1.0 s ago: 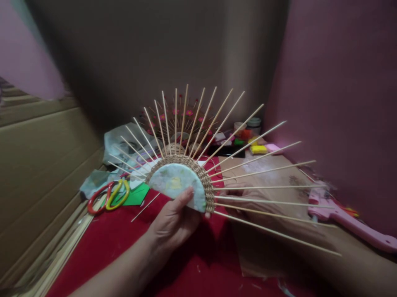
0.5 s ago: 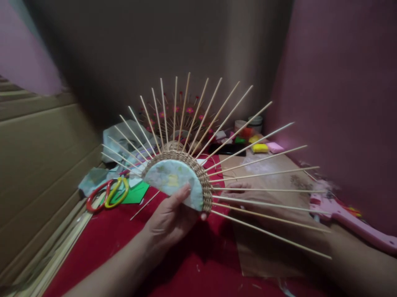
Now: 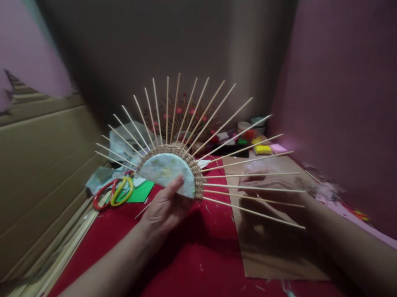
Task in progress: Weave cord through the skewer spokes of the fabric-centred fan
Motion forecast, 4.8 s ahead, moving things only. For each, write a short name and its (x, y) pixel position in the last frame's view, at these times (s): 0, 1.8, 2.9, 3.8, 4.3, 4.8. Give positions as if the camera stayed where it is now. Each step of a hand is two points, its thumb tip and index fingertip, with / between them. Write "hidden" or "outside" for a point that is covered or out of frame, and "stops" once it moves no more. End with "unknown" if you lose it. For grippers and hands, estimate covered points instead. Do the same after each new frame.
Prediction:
fabric-centred fan with skewer spokes: (169, 167) (172, 174) (180, 178) (166, 174) (164, 173) (161, 172)
brown jute weaving cord: hidden (230, 200) (234, 185) (235, 182) (221, 169) (230, 169)
left hand: (185, 176)/(184, 168) (189, 183)/(189, 174) (201, 190)/(206, 188) (194, 179)/(195, 180) unknown

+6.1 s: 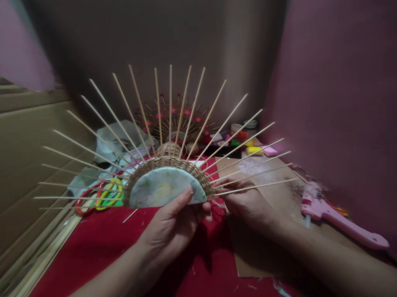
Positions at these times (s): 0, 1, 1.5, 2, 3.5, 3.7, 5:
fabric-centred fan with skewer spokes: (166, 182) (166, 185) (170, 187) (174, 189) (177, 196) stops
brown jute weaving cord: (218, 202) (211, 206) (214, 201) (217, 197) hidden hidden (218, 193)
left hand: (195, 189)/(199, 190) (195, 186)/(203, 180) (202, 187)/(216, 183) (202, 190)/(214, 184) (210, 203)/(217, 195) stops
right hand: (215, 189)/(215, 191) (217, 192)/(213, 194) (219, 190)/(214, 193) (217, 189)/(213, 191) (217, 201)/(212, 210) (218, 200)/(210, 205) (225, 196)/(219, 199)

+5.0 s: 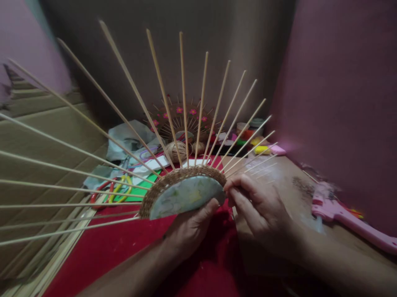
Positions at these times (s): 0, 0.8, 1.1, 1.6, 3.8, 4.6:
fabric-centred fan with skewer spokes: (186, 191) (170, 175) (171, 177) (177, 181) (175, 170) (153, 160)
brown jute weaving cord: (226, 190) (209, 205) (215, 191) (220, 193) hidden (229, 167)
left hand: (215, 200)/(222, 193) (194, 178)/(207, 177) (195, 178)/(212, 174) (206, 188)/(220, 188) (203, 190)/(205, 190) (181, 175)/(180, 173)
right hand: (233, 193)/(227, 197) (211, 242)/(211, 248) (223, 185)/(220, 185) (222, 185)/(215, 188) unknown

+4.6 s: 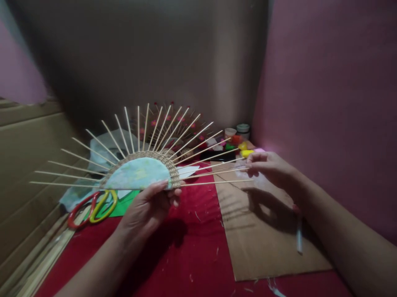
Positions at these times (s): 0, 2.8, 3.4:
fabric-centred fan with skewer spokes: (138, 172) (168, 184) (156, 178)
brown jute weaving cord: (217, 173) (223, 197) (217, 176)
left hand: (169, 185)/(167, 184) (196, 208)/(204, 203) (185, 199)/(188, 195)
right hand: (245, 168)/(249, 169) (227, 180)/(223, 183) (236, 167)/(239, 171)

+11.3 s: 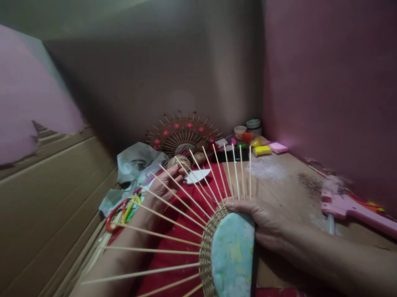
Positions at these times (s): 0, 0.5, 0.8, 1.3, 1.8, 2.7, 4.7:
fabric-centred fan with skewer spokes: (230, 252) (229, 249) (229, 251) (229, 252) (229, 251) (231, 250) (233, 239)
brown jute weaving cord: hidden hidden hidden (202, 173) (198, 186) hidden hidden
right hand: (227, 207)/(225, 204) (228, 209)/(226, 206) (228, 208)/(226, 206) (226, 206)/(226, 205) (228, 203)/(226, 199) (227, 203)/(226, 199) (239, 181)/(230, 182)

